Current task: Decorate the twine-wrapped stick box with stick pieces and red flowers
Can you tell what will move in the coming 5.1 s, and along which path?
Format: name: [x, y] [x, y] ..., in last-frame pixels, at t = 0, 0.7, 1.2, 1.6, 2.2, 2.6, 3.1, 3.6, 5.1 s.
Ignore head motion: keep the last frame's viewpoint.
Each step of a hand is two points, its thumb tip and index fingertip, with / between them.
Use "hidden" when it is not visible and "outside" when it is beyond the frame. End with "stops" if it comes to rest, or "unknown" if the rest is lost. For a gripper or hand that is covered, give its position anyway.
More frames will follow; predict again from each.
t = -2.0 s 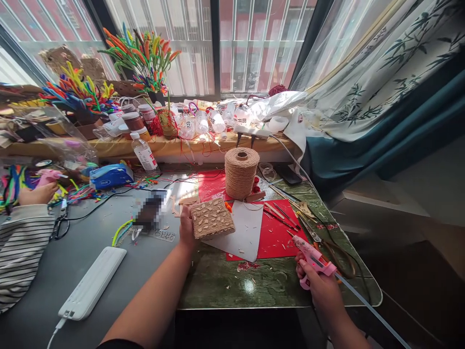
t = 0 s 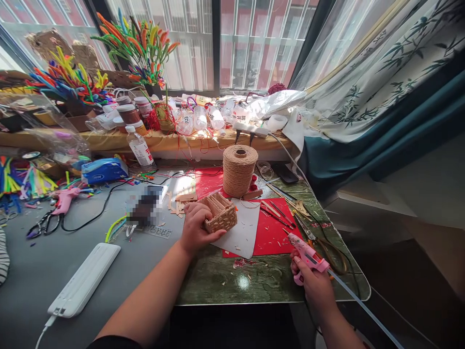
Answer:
twine-wrapped stick box: [219, 213] [219, 211] [222, 214] [223, 216] [226, 223] [227, 223] [220, 212] hidden [212, 207]
left hand: [224, 231]/[211, 223] [222, 229]/[219, 226] [224, 228]/[222, 231] [206, 225]/[210, 224] [218, 215]/[212, 207] [226, 217]/[218, 209] [216, 204]/[212, 200] unknown
right hand: [294, 256]/[292, 255] [298, 256]/[293, 255] stops

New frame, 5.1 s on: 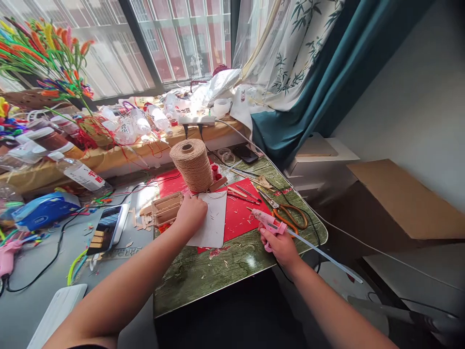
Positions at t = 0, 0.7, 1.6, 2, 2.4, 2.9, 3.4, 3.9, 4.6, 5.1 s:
pink hot glue gun: [270, 223] [271, 224] [266, 226] [249, 231] [244, 236] [242, 238] stops
left hand: [201, 209]/[203, 212] [209, 215]/[213, 214] [216, 231]/[216, 229] stops
right hand: [261, 228]/[259, 228] [262, 228]/[261, 228] [259, 230]/[259, 229] [246, 239]/[246, 239] [241, 246]/[237, 236] [239, 247]/[233, 238] [238, 247]/[231, 237] stops

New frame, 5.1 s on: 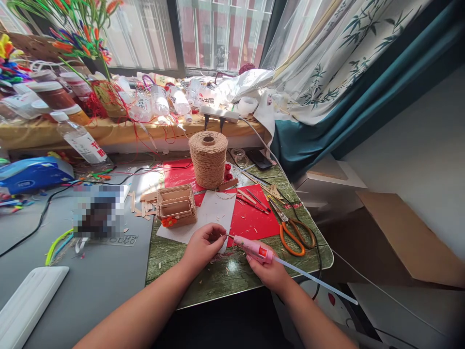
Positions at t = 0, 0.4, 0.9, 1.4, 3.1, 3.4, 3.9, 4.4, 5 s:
pink hot glue gun: [255, 250] [255, 250] [255, 250] [255, 249] [274, 227] stops
right hand: [247, 256]/[239, 242] [246, 256]/[239, 241] [247, 256]/[240, 243] [247, 256]/[240, 243] [270, 233]/[269, 228] [268, 235]/[269, 228] [265, 280]/[268, 279] [232, 239]/[227, 245] [233, 241]/[227, 241]

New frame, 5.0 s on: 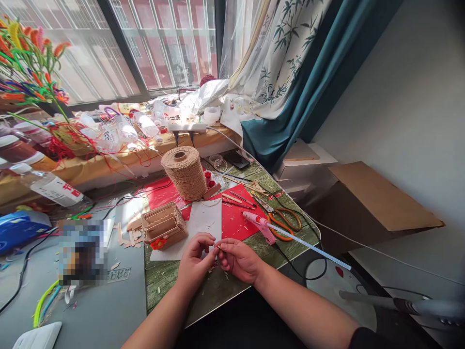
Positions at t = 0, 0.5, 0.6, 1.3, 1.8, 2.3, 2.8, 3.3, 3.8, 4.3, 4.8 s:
small wooden stick piece: [217, 245] [212, 238] [198, 237] [207, 236] [208, 239] [209, 239] [211, 241] [204, 233] stops
left hand: [215, 249]/[213, 245] [207, 243]/[208, 243] [199, 240]/[199, 241] [207, 242]/[208, 236] [207, 241]/[206, 240] [210, 241]/[211, 240] [211, 242]/[210, 240] [202, 235]/[206, 234] stops
right hand: [221, 245]/[217, 247] [221, 238]/[215, 236] [221, 237]/[215, 231] [203, 233]/[209, 233] [213, 222]/[215, 233] [225, 221]/[223, 227] [228, 219]/[228, 228] [224, 222]/[223, 225] [223, 225]/[221, 232] [219, 229]/[219, 230] [227, 222]/[225, 231]

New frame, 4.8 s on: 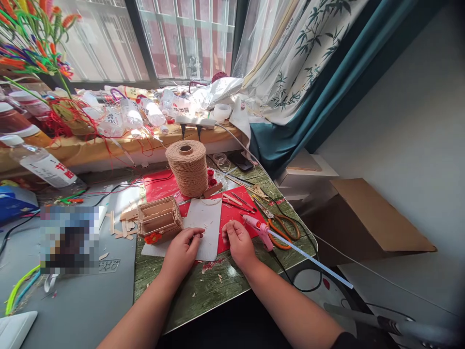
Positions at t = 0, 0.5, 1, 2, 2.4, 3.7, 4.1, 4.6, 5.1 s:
small wooden stick piece: [203, 232] [202, 233] [205, 235] [204, 237] [201, 232] [205, 238] [212, 244] stops
left hand: [199, 234]/[204, 232] [199, 234]/[204, 232] [203, 237]/[206, 235] [204, 238]/[203, 239] [202, 233]/[198, 245] [204, 240]/[209, 236] [214, 251]/[215, 242] [214, 249]/[215, 246] [212, 250]/[214, 248]
right hand: [227, 223]/[224, 233] [219, 229]/[219, 229] [224, 224]/[223, 235] [228, 223]/[228, 230] [227, 224]/[227, 236] [219, 234]/[219, 241] [216, 239]/[215, 246] stops

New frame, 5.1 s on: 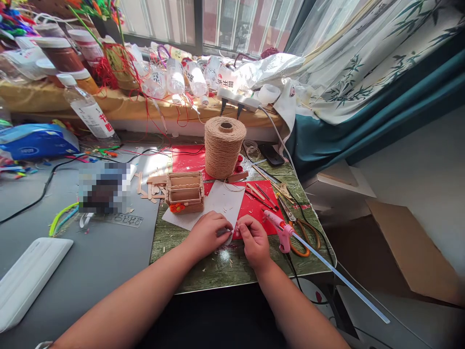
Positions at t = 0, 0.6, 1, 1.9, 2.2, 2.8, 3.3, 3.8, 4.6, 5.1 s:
left hand: [231, 233]/[233, 232] [231, 231]/[231, 231] [231, 227]/[230, 224] stops
right hand: [242, 225]/[240, 233] [263, 219]/[261, 221] [246, 219]/[244, 216] [236, 227]/[233, 224] [242, 221]/[239, 222] [233, 225]/[233, 220] [242, 221]/[241, 224] [235, 224]/[232, 219] [245, 219]/[244, 215] [233, 224]/[232, 228]

